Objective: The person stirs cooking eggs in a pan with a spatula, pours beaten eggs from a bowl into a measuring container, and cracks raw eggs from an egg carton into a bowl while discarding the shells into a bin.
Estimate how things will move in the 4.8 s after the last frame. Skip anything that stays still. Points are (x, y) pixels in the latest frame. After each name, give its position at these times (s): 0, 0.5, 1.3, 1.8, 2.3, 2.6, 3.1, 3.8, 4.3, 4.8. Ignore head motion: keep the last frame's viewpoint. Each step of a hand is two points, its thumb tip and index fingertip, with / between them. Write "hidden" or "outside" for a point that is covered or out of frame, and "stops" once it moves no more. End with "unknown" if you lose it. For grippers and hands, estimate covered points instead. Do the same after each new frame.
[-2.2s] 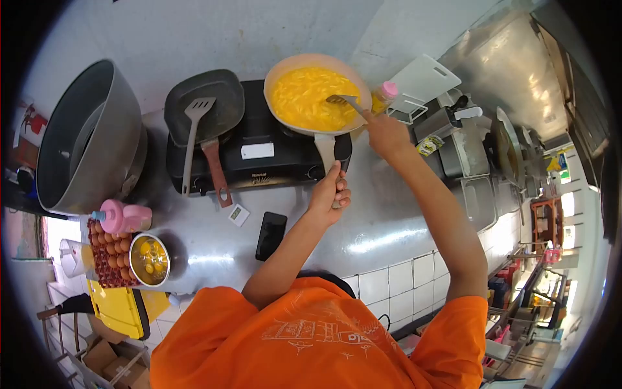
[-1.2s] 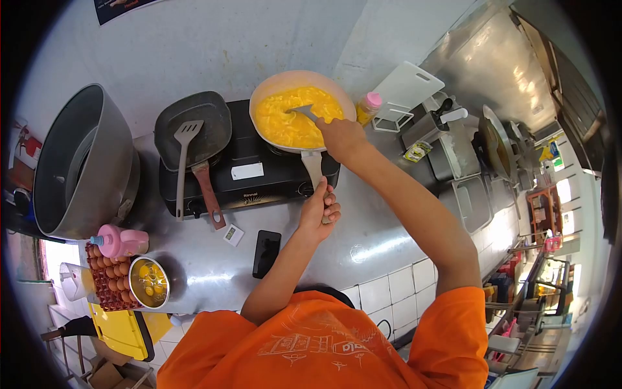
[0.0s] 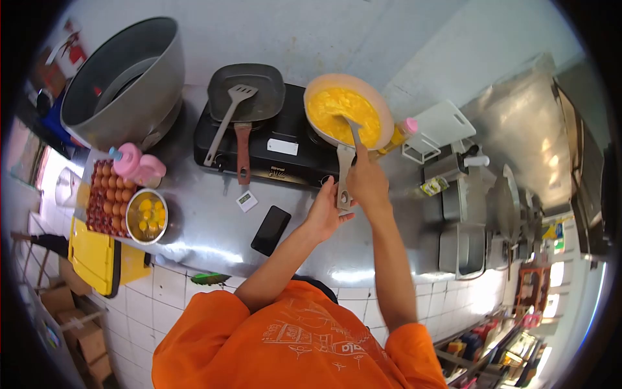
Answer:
grey slotted spatula with egg residue: (354, 129) (339, 158) stops
small steel bowl: (147, 216) (147, 216) (147, 216) (148, 217) (138, 215) (94, 210) (62, 177) (55, 168) (48, 178) (47, 187)
left hand: (332, 177)/(351, 182) (317, 210)/(325, 205) (106, 286)/(112, 287) (49, 206)/(58, 201) (52, 187)/(63, 180) (55, 198)/(63, 192) (48, 192)/(55, 183) (49, 194)/(57, 184) stops
right hand: (350, 169)/(361, 145) (333, 193)/(347, 165) (195, 274)/(196, 268) (154, 211)/(162, 215) (147, 214)/(154, 217) (99, 209)/(105, 209) (62, 170)/(67, 163) (53, 162)/(56, 148) (49, 184)/(43, 171) (55, 194)/(42, 184)

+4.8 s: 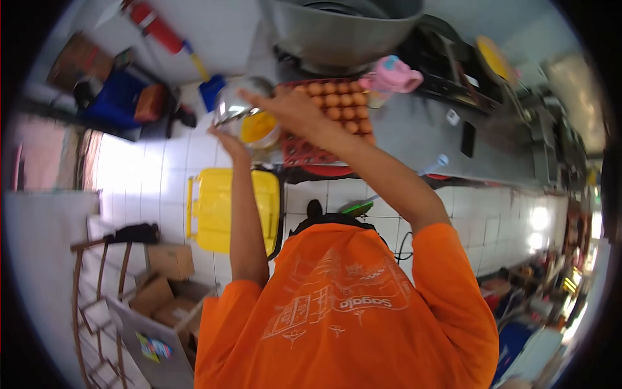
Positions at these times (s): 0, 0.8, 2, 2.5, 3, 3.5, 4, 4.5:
small steel bowl: (241, 102) (263, 85) (403, 131) stops
brown egg: hidden (352, 142) (347, 144) (368, 125) (423, 120) (417, 123) (419, 113) (423, 116)
brown egg: hidden hidden (356, 139) (383, 135) (427, 121) (422, 124) (415, 117) (413, 117)
left hand: (206, 131)/(215, 119) (203, 131)/(212, 116) (320, 140)/(333, 144) (346, 117)/(353, 127) (413, 111)/(416, 124) (408, 110)/(409, 120) (420, 121)/(413, 115) (418, 125)/(414, 108)
right hand: (272, 107)/(241, 93) (292, 92)/(292, 73) (363, 147)/(358, 137) (388, 136)/(388, 127) (423, 127)/(435, 113) (433, 121)/(424, 119) (424, 120)/(418, 115) (419, 123)/(416, 113)

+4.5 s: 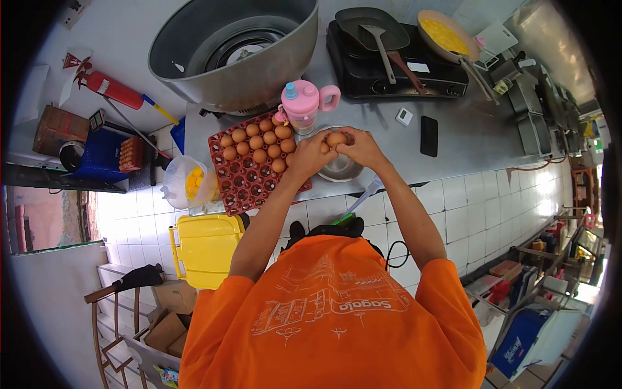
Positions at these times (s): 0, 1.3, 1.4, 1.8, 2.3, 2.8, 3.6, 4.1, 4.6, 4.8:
brown egg: (325, 148) hidden hidden hidden (237, 224) (231, 313) (173, 297) (211, 246) (221, 233) (239, 213)
green broom with pale blue handle: (360, 200) (360, 200) (360, 200) (360, 200) (360, 200) (360, 200) (360, 200) (360, 200) (372, 223) (410, 222)
left hand: (336, 151)/(331, 132) (325, 146)/(320, 129) (329, 145)/(325, 138) (338, 143)/(336, 141) (239, 202)/(248, 202) (226, 304)/(229, 301) (174, 286)/(179, 280) (224, 234)/(229, 229) (239, 224)/(250, 223) (253, 202)/(265, 209)
right hand: (338, 148)/(339, 135) (354, 151)/(351, 139) (349, 151)/(348, 136) (334, 158)/(338, 137) (335, 148)/(347, 133) (341, 142)/(332, 146) (229, 244)/(236, 231) (351, 207)/(381, 195) (395, 215)/(402, 206) (449, 211)/(453, 206)

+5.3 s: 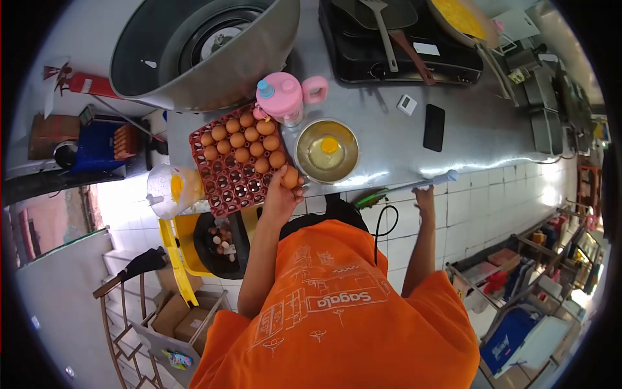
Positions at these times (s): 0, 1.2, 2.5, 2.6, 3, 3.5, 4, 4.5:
grey slotted spatula with egg residue: (494, 61) (494, 61) (494, 61) (494, 61) (494, 56) (483, 36) (472, 14) (474, 21)
brown egg: (290, 178) (236, 187) hidden hidden hidden hidden hidden hidden
green broom with pale blue handle: (408, 187) (435, 178) stops
left hand: (285, 165)/(295, 171) (224, 178)/(236, 182) (257, 172)/(245, 156) (257, 169)/(244, 155) (476, 133)/(470, 128) (513, 89)/(508, 91) (509, 91)/(504, 94) (509, 87)/(497, 88)
right hand: (414, 189)/(424, 184) (469, 103)/(469, 112) (508, 64)/(520, 55) (499, 64)/(510, 55) (504, 73)/(509, 74) (495, 53)/(495, 52) (487, 27)/(489, 28) (489, 36)/(489, 37)

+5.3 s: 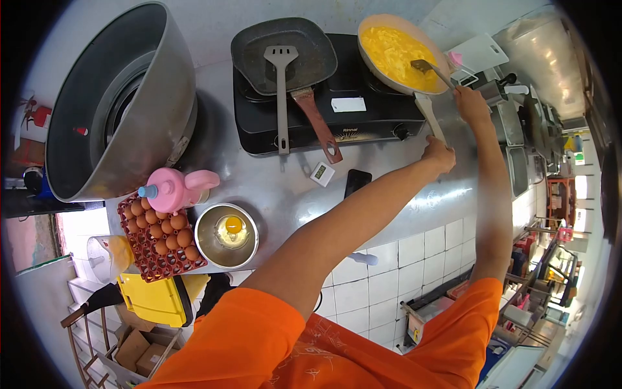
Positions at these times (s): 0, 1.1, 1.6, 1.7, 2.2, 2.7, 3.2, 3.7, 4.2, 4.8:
grey slotted spatula with egg residue: (436, 72) (435, 65) (401, 68) (391, 54) (407, 47) (434, 87) (424, 52) (438, 44) (423, 54) (453, 86)
left hand: (451, 149)/(433, 143) (451, 147)/(435, 143) (453, 150)/(436, 141) (463, 144)/(455, 145) (459, 147)/(437, 144) (449, 148)/(433, 146) (446, 138)/(431, 141) (453, 150)/(436, 145) (451, 152)/(437, 147) (452, 146)/(444, 152)
right hand: (456, 90)/(458, 93) (456, 78)/(454, 72) (414, 83)/(415, 83) (399, 68)/(399, 69) (418, 71)/(417, 71) (449, 100)/(450, 100) (430, 69)/(430, 68) (443, 56)/(445, 60) (427, 70)/(430, 70) (460, 100)/(460, 98)

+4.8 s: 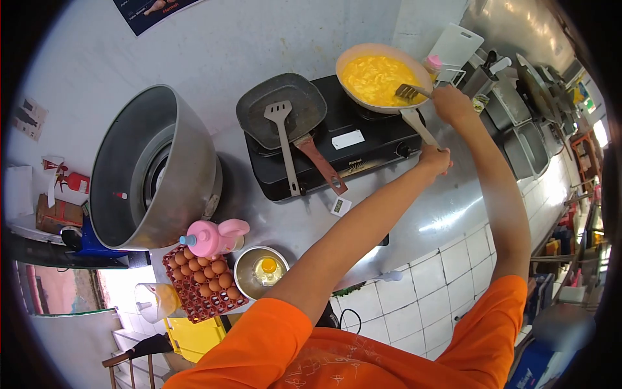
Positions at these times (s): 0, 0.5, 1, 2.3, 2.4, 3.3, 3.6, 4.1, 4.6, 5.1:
grey slotted spatula with egg residue: (418, 91) (396, 68) (425, 92) (418, 96) (406, 99) (411, 71) (395, 96) (371, 69) (396, 80) (395, 79)
right hand: (438, 101)/(439, 99) (409, 82)/(409, 78) (447, 94)/(448, 92) (443, 93)/(444, 95) (430, 106)/(427, 105) (437, 73)/(434, 71) (426, 98)/(423, 101) (380, 78)/(381, 79) (419, 87)/(420, 87) (407, 91)/(407, 90)

